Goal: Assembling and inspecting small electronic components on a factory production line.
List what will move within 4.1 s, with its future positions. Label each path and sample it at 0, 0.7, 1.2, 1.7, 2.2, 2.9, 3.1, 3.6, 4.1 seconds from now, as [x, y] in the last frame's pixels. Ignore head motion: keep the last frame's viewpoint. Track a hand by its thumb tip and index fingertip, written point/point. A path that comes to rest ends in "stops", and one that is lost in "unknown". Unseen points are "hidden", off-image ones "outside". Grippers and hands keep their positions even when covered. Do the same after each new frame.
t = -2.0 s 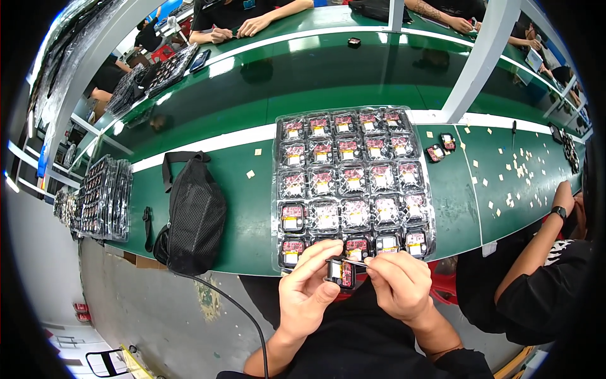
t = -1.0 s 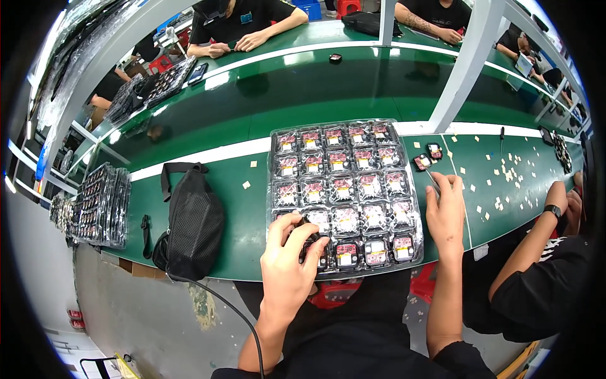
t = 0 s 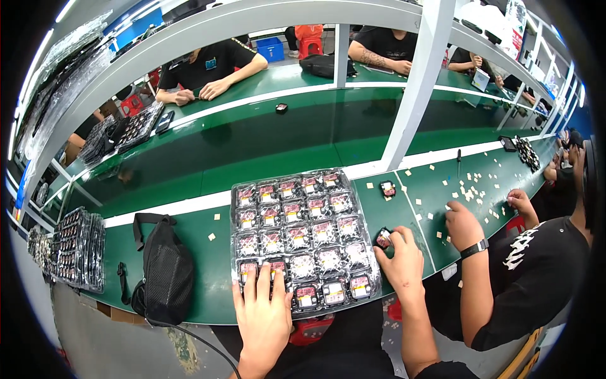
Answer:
metal tweezers: hidden hidden [353, 339] [331, 311] [330, 310] [326, 308] stops
small black module with red circuit board: [384, 238] [392, 259] [325, 324] [313, 316] stops
left hand: [288, 295]/[278, 273] [292, 304]/[283, 283] [313, 331]/[324, 302] [315, 333]/[306, 296] [313, 332]/[302, 297] [314, 331]/[302, 297] [311, 331]/[301, 297] [315, 332]/[303, 298] [317, 331]/[303, 297]
right hand: [378, 249]/[390, 242] [381, 275]/[399, 267] [326, 343]/[338, 318] [336, 317]/[334, 303] [334, 317]/[333, 306] [338, 310]/[334, 304] stops

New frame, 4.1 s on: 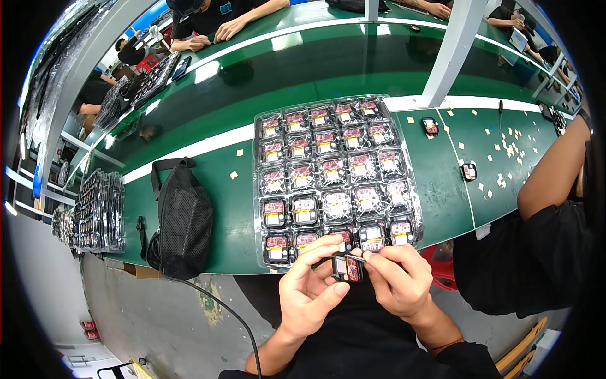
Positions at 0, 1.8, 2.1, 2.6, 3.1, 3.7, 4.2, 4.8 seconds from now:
metal tweezers: [359, 259] [467, 177] [457, 185] [418, 291] [372, 249] [370, 255] stops
small black module with red circuit board: [347, 268] [338, 204] stops
small black module with red circuit board: [469, 171] [473, 171] [461, 184] [390, 272] [351, 266] stops
left hand: [348, 287]/[335, 245] [345, 237]/[341, 214] [343, 239]/[340, 212] [374, 285]/[376, 240] [355, 287]/[344, 240] [357, 291]/[345, 243] [359, 292]/[346, 245] [360, 287]/[344, 244]
right hand: [368, 262]/[370, 256] [460, 180]/[467, 170] [453, 186]/[462, 183] [379, 300]/[405, 258] [377, 271]/[380, 242] [383, 260]/[380, 251] [378, 263]/[379, 254] [379, 261]/[380, 254]

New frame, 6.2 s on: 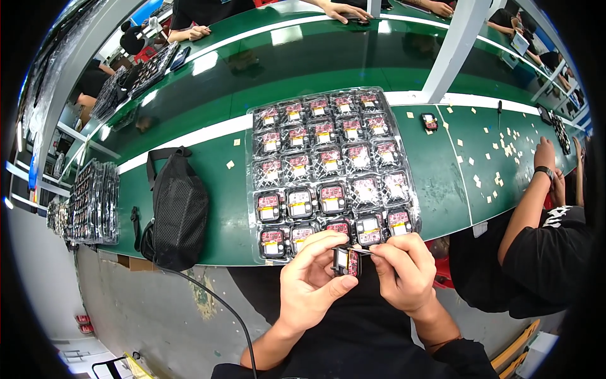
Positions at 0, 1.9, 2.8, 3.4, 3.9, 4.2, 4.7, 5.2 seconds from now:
metal tweezers: [366, 251] hidden hidden [388, 311] [395, 261] [385, 249] [382, 242] [380, 244]
small black module with red circuit board: [347, 262] [360, 191] [364, 195] stops
small black module with red circuit board: [429, 121] [429, 121] [438, 202] [371, 286] [378, 263] [376, 255] [372, 246] [368, 247]
left hand: [357, 281]/[343, 236] [375, 225]/[367, 203] [380, 276]/[370, 242] [358, 302]/[354, 249] [371, 284]/[366, 233] [374, 283]/[367, 229] [373, 276]/[366, 224] [373, 276]/[364, 224]
right hand: [373, 255]/[376, 247] [427, 149]/[434, 134] [419, 222]/[436, 211] [368, 308]/[393, 279] [399, 270]/[409, 257] [396, 256]/[398, 244] [391, 247]/[394, 238] [385, 250]/[389, 238]

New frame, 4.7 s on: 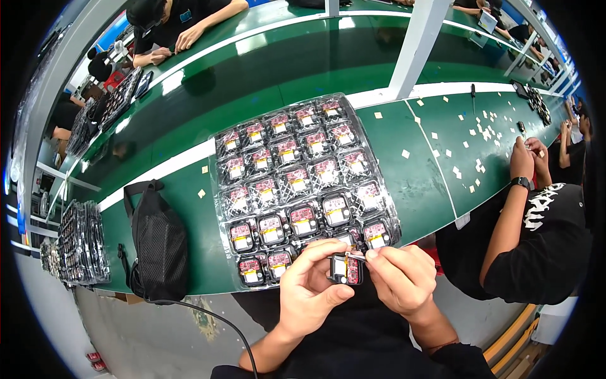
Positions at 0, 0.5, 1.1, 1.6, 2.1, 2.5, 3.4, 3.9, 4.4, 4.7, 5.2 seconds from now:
metal tweezers: [361, 258] [359, 259] [351, 261] [384, 251] [381, 198] [380, 197] [370, 205] [371, 206] [343, 237] [346, 239] [356, 231]
small black module with red circuit board: [347, 270] [343, 271] [340, 271] [366, 264] [366, 204] stops
left hand: [354, 296]/[341, 243] [355, 295]/[339, 243] [351, 292]/[333, 244] [370, 302]/[355, 274] [222, 251]/[210, 235] [215, 255]/[223, 233] [223, 252]/[229, 234] unknown
right hand: [372, 260]/[373, 253] [366, 263]/[367, 253] [364, 268]/[360, 256] [366, 275]/[370, 253] [371, 200]/[376, 190] [370, 201]/[376, 191] [381, 208]/[367, 195] [384, 211]/[367, 194] [340, 244]/[338, 222] [338, 245]/[342, 220] [351, 238]/[361, 218]

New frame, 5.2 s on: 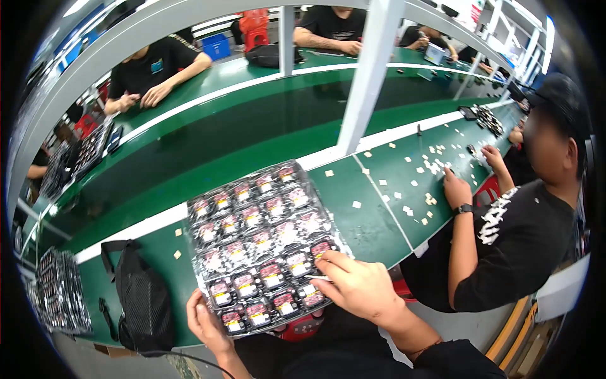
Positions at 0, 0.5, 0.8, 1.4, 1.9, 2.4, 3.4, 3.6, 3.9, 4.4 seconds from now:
metal tweezers: [319, 278] hidden hidden hidden [372, 270] [365, 223] [313, 315] [306, 314] stops
small black module with red circuit board: hidden hidden hidden hidden hidden [363, 217] [290, 324] stops
left hand: [196, 306]/[200, 291] [191, 303]/[194, 287] [189, 302]/[194, 286] [188, 303]/[193, 287] [191, 327]/[183, 298] [297, 369]/[260, 334] [295, 346]/[274, 304] [295, 348]/[276, 305] stops
right hand: [315, 284]/[322, 266] [304, 279]/[314, 270] [299, 276]/[309, 266] [302, 276]/[311, 256] [354, 273]/[358, 251] [357, 227]/[369, 217] [314, 323]/[316, 308] [316, 316]/[314, 308] stops

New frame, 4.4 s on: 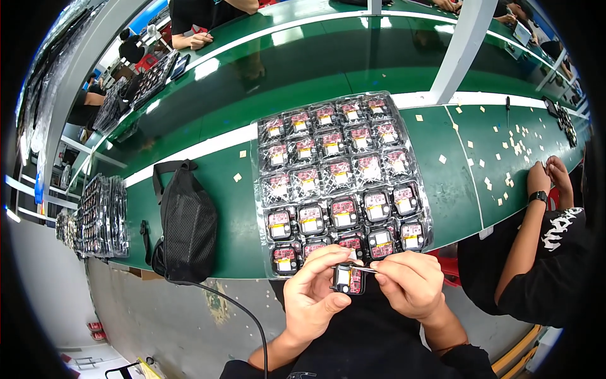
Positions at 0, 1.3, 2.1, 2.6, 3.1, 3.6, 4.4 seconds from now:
metal tweezers: [367, 270] [440, 193] [435, 193] stops
small black module with red circuit board: [349, 279] [269, 190] [273, 187] stops
left hand: [348, 305]/[342, 252] [284, 202]/[268, 196] [283, 202]/[277, 188] [291, 200]/[281, 186] [291, 198]/[284, 190] [287, 195]/[285, 193] [258, 229]/[259, 199]
right hand: [374, 273]/[376, 263] [444, 200]/[440, 193] [438, 201]/[434, 196] [439, 202]/[435, 196] [439, 201]/[435, 195] [440, 199]/[435, 194] [436, 203]/[432, 197]

